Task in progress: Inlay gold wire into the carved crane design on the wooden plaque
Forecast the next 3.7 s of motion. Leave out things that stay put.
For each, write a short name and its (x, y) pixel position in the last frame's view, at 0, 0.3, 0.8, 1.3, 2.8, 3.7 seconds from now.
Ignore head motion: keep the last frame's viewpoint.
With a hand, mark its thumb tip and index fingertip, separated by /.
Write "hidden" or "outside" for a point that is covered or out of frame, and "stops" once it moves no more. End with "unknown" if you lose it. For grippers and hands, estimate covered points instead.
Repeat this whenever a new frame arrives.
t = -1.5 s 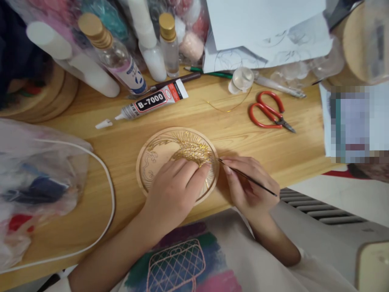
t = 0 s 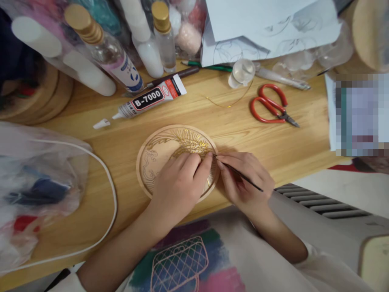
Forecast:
black tweezers: (239, 174) (243, 173) (244, 172) (243, 172) (252, 169) (257, 167)
right hand: (218, 166)/(216, 160) (220, 166)/(218, 161) (222, 165)/(219, 160) (221, 165)/(218, 160) (227, 163)/(227, 157) (235, 157)/(243, 146)

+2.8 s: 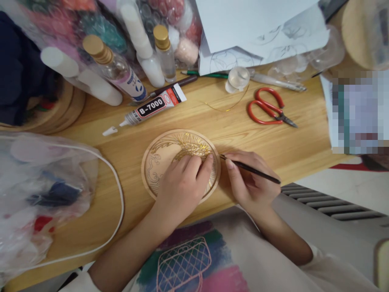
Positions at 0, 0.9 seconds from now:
right hand: (227, 164)/(226, 158) (234, 158)/(240, 147)

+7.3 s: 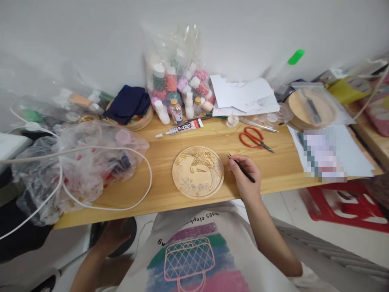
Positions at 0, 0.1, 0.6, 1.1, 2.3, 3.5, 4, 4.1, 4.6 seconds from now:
black tweezers: (243, 169) (244, 169) (242, 163) (237, 158) (235, 160) stops
left hand: (125, 232)/(131, 220) (119, 238)/(127, 231) (189, 167)/(192, 170) (209, 164)/(211, 157) (209, 165)/(213, 158) stops
right hand: (230, 160)/(231, 159) (231, 162)/(235, 158) (228, 160)/(229, 158) (223, 158)/(223, 155) (221, 160)/(220, 157) stops

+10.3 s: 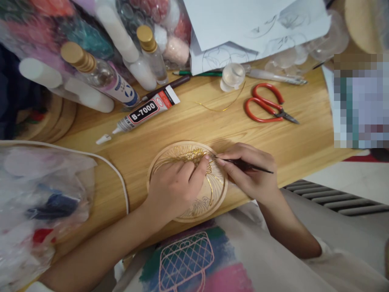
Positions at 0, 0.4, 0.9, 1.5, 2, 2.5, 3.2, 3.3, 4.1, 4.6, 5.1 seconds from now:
black tweezers: (243, 164) (252, 160) (256, 153) (251, 157) (250, 159) (252, 159) (250, 158) stops
left hand: (200, 171)/(207, 158) (199, 172)/(206, 158) (180, 162)/(180, 148) (122, 290)/(167, 283) unknown
right hand: (220, 163)/(218, 162) (222, 160)/(224, 157) (228, 152)/(228, 149) (223, 162)/(224, 154) (222, 165)/(224, 155) (222, 164)/(224, 154) (223, 159)/(223, 153) stops

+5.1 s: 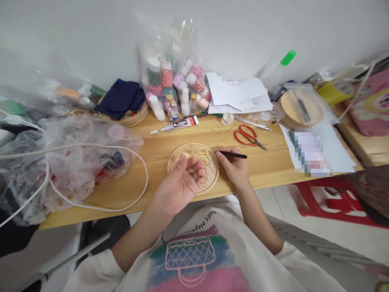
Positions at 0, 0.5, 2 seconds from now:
left hand: (190, 151)/(192, 163) (202, 167)/(197, 164) (162, 180)/(159, 191)

